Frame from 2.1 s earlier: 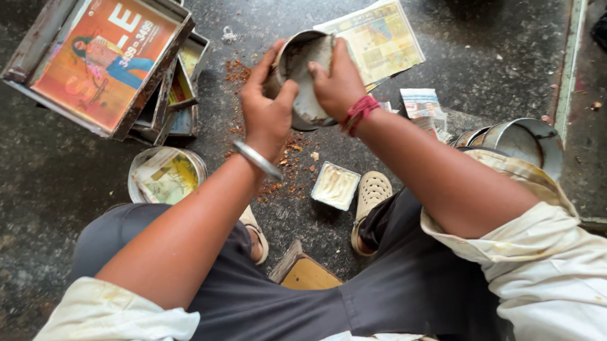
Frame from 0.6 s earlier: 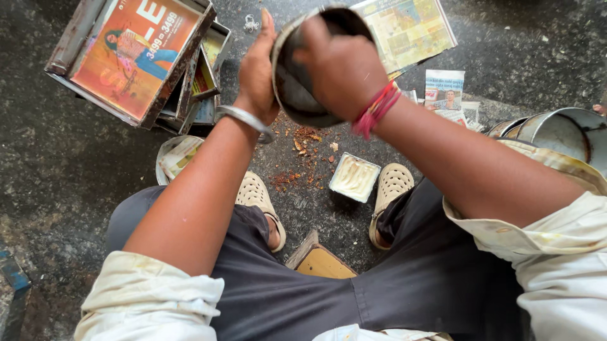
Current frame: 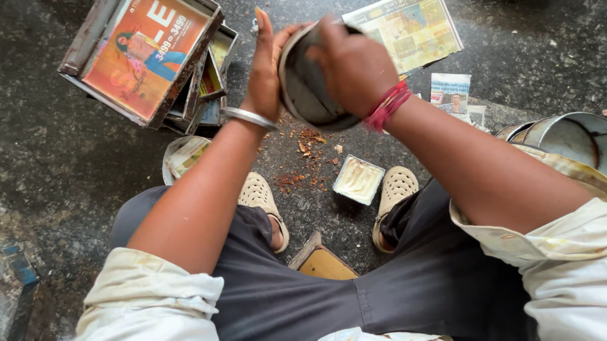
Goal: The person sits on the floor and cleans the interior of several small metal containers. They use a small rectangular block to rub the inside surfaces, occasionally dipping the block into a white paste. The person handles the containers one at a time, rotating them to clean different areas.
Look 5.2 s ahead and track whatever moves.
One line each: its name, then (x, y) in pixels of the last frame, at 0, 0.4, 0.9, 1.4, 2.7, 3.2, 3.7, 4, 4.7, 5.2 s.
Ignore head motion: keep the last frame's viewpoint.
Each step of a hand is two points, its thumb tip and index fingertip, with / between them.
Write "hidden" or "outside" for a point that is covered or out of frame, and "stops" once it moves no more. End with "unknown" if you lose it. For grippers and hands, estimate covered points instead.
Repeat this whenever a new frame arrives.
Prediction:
small round metal tin: (322, 76) (323, 87) (330, 68) (299, 51) hidden hidden (251, 74) (299, 71) (312, 66) (313, 74)
rectangular metal scraper: hidden hidden hidden (389, 46) (308, 214) stops
left hand: (259, 19)/(315, 30) (259, 20)/(311, 33) (282, 26)/(313, 33) (294, 45)/(276, 2) unknown
right hand: (304, 66)/(319, 49) (304, 77)/(319, 59) (320, 51)/(330, 30) (398, 3)/(392, 1) (328, 197)/(325, 192) (360, 189)/(363, 190) (333, 110)/(304, 89) (333, 103)/(300, 67) (337, 105)/(304, 75) (331, 111)/(301, 80)

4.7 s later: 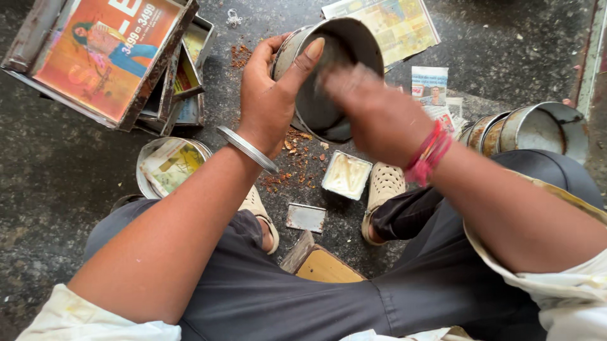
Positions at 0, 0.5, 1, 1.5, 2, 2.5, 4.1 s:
left hand: (313, 52)/(301, 38) (323, 56)/(305, 38) (316, 57)/(303, 31) (309, 53)/(300, 29) (312, 74)/(313, 31) (318, 72)/(312, 32) (324, 56)/(300, 33)
right hand: (351, 118)/(315, 84) (345, 125)/(313, 91) (340, 106)/(321, 78) (339, 132)/(311, 105) (331, 156)/(315, 132) (333, 153)/(323, 132) (302, 140)/(288, 96)

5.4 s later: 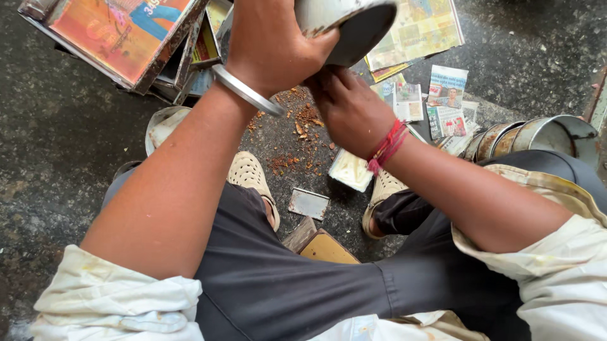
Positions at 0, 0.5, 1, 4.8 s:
small round metal tin: (346, 27) (329, 49) (357, 15) hidden
left hand: (327, 34)/(313, 0) (325, 20)/(310, 9) (341, 19)/outside unknown
right hand: (319, 109)/(308, 82) (321, 122)/(304, 95) (336, 100)/(322, 76) (422, 129)/(424, 112)

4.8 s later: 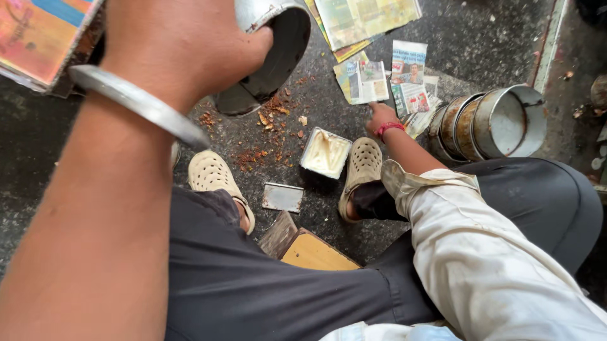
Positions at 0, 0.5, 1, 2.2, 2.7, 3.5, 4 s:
small round metal tin: hidden (282, 58) (289, 64) (290, 64) (321, 91) (294, 60) (297, 72)
small newspaper piece: (369, 81) (379, 39) (354, 22) (344, 49) (342, 16) hidden hidden
right hand: (368, 121)/(369, 103) (367, 113)/(366, 92) (355, 97)/(354, 85) (365, 62)/(365, 55) (350, 73)/(358, 65) (352, 61)/(355, 49) (312, 125)/(316, 109)

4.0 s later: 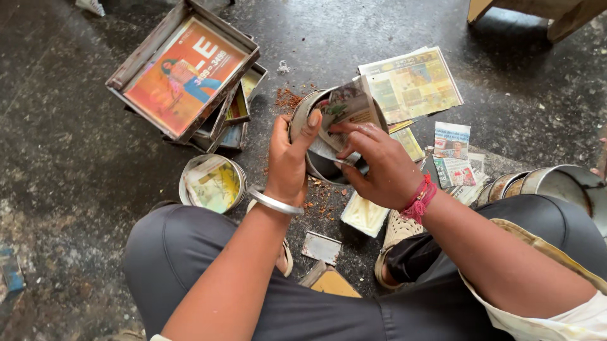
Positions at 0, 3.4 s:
small round metal tin: (337, 135) (190, 177)
small newspaper piece: (349, 114) (190, 177)
left hand: (308, 117)/(305, 117) (374, 150)/(342, 94)
right hand: (344, 168)/(346, 157) (363, 162)/(356, 146)

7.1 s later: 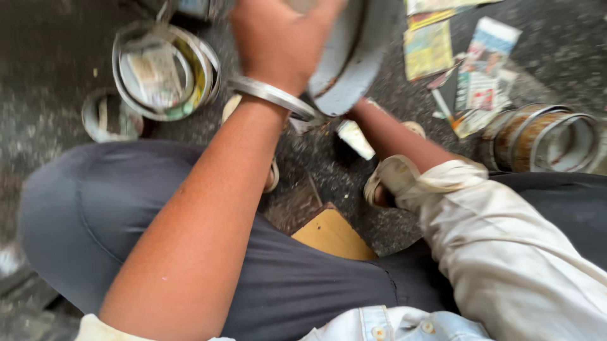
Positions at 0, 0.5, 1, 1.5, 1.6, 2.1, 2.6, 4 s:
rectangular metal scraper: hidden (464, 36) (429, 39) (436, 32) (413, 37) (435, 89) (407, 87) (443, 66)
large round metal tin: hidden (424, 22) (471, 64) (479, 59) (465, 64) (469, 86) (462, 50) (441, 81)
right hand: (318, 95)/(321, 86) (505, 10)/(493, 11) (445, 21)/(455, 14) (447, 8)/(455, 3) (442, 13)/(457, 2) (431, 52)/(457, 32) (422, 86)/(416, 66) (429, 97)/(403, 97)

